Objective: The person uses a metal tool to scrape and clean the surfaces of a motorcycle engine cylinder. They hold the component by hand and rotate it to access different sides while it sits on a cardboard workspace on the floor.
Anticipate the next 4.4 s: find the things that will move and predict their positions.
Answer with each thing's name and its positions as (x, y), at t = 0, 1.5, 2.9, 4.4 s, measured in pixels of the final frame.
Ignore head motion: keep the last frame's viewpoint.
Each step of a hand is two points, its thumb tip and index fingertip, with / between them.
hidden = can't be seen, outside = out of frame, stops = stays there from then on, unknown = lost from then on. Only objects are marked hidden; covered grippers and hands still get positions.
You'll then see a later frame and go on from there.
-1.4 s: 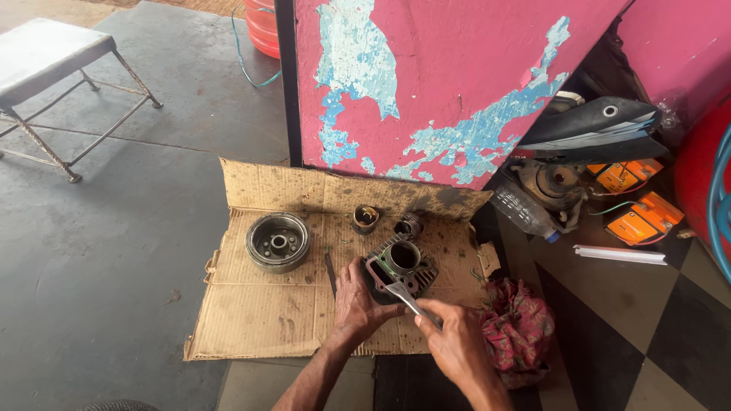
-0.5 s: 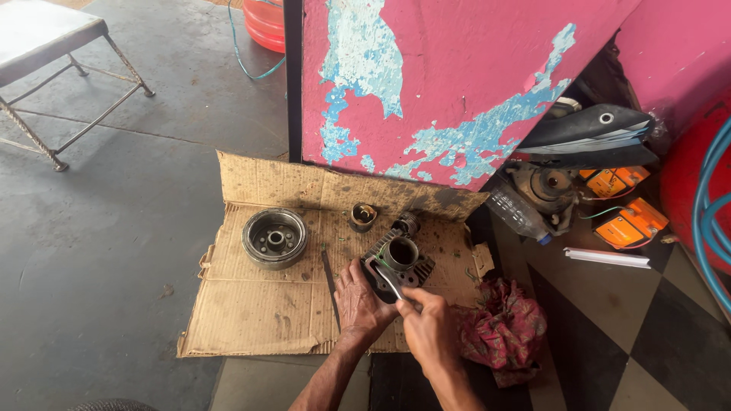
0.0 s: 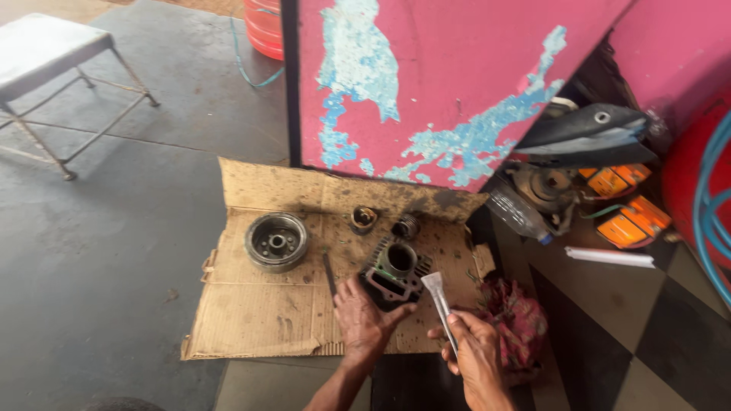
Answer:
flat metal scraper tool: (441, 304) (407, 297) (405, 299) (422, 310)
right hand: (451, 316)/(441, 314) (413, 311)/(417, 302) (411, 317)/(413, 305) (423, 336)/(430, 316)

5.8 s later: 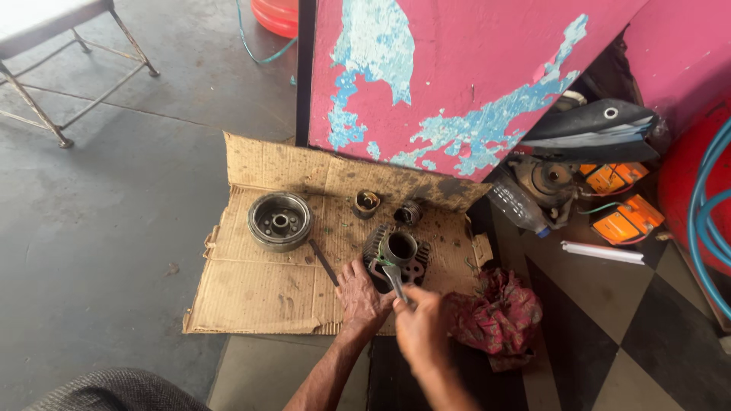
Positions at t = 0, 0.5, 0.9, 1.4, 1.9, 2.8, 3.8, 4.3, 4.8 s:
flat metal scraper tool: (397, 283) (415, 285) (419, 288) (428, 285) (451, 263) (441, 279) (421, 281) (413, 273) (398, 264)
right hand: (398, 297)/(402, 284) (419, 310)/(421, 289) (428, 312)/(424, 290) (438, 301)/(436, 283) (461, 285)/(457, 267) (446, 296)/(444, 277) (433, 297)/(430, 281) (433, 288)/(430, 278) (412, 276)/(412, 265)

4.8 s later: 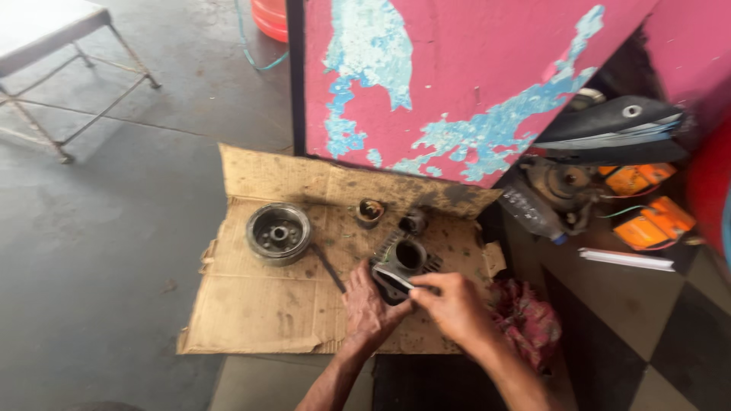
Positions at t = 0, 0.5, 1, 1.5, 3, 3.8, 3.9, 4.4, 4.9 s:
flat metal scraper tool: (399, 279) (432, 300) (416, 300) (404, 286) (388, 270) (400, 285) (398, 282) (388, 271) (419, 294)
left hand: (414, 302)/(363, 260) (403, 310)/(373, 248) (420, 306)/(360, 249) (418, 303)/(360, 252) (411, 297)/(357, 249) (413, 301)/(358, 249) stops
right hand: (413, 292)/(413, 279) (450, 316)/(444, 319) (425, 320)/(429, 300) (417, 304)/(419, 291) (397, 283)/(398, 270) (411, 299)/(410, 285) (414, 300)/(415, 289) (397, 284)/(400, 274) (431, 314)/(429, 305)

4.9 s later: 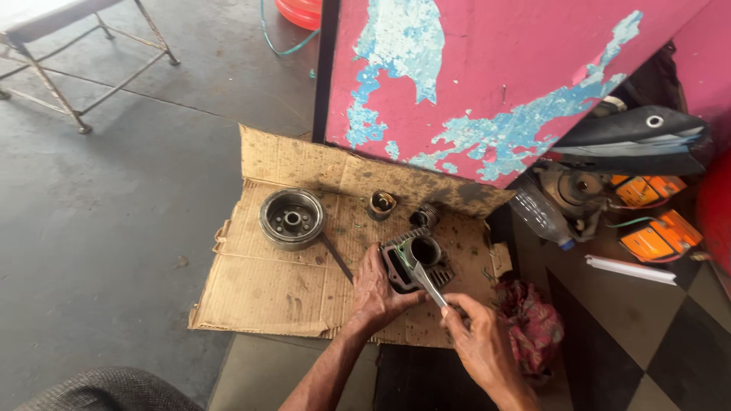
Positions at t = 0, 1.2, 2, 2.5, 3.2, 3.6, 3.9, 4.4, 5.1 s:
flat metal scraper tool: (432, 290) (410, 275) (428, 271) (417, 285) (413, 275) (410, 273) (403, 264) (414, 283) (411, 276)
right hand: (444, 310)/(442, 301) (425, 290)/(424, 285) (438, 289)/(444, 277) (428, 304)/(433, 295) (429, 290)/(427, 281) (424, 287)/(426, 277) (413, 277)/(417, 265) (428, 299)/(429, 290) (425, 292)/(426, 282)

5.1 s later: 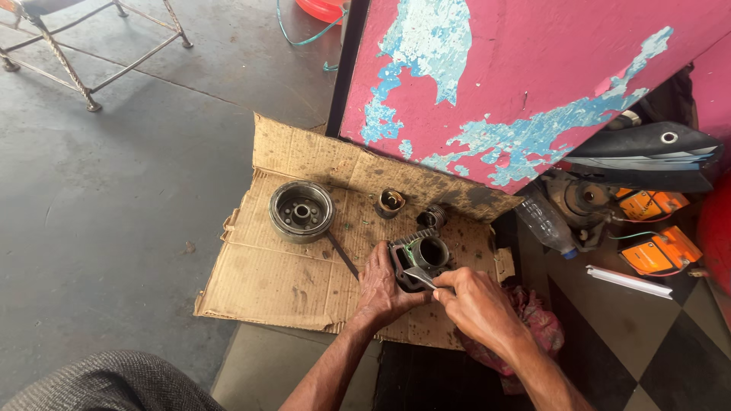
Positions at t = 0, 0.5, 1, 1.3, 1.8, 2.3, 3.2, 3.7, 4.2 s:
flat metal scraper tool: (423, 277) (420, 275) (413, 261) (433, 273) (437, 295) (427, 283) (420, 274) (419, 272) (450, 294)
right hand: (437, 293)/(437, 284) (434, 291)/(436, 279) (425, 276)/(429, 268) (439, 287)/(434, 277) (445, 314)/(446, 294) (441, 303)/(440, 288) (431, 290)/(432, 276) (429, 285)/(430, 270) (465, 317)/(459, 309)

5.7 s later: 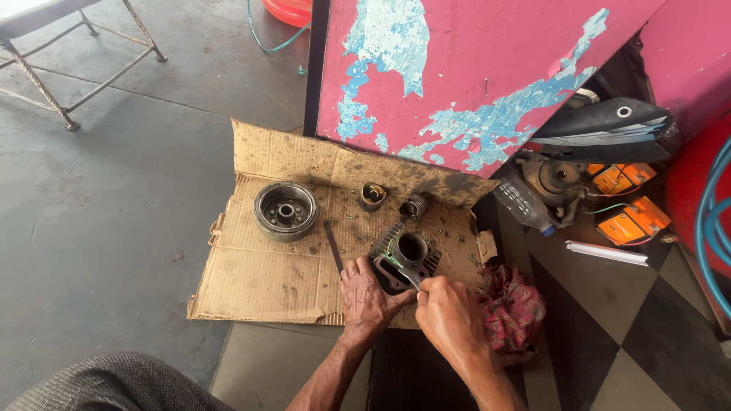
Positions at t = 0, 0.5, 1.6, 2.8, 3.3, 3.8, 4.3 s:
flat metal scraper tool: (412, 277) (409, 281) (450, 302) (444, 281) (437, 273) (431, 271) (445, 275)
left hand: (420, 292)/(370, 264) (413, 289)/(370, 257) (426, 301)/(376, 262) (432, 292)/(379, 252) (436, 287)/(376, 244) stops
right hand: (421, 296)/(423, 293) (418, 294)/(417, 293) (451, 325)/(456, 306) (450, 303)/(450, 287) (450, 292)/(451, 284) (444, 287)/(442, 279) (449, 294)/(451, 281)

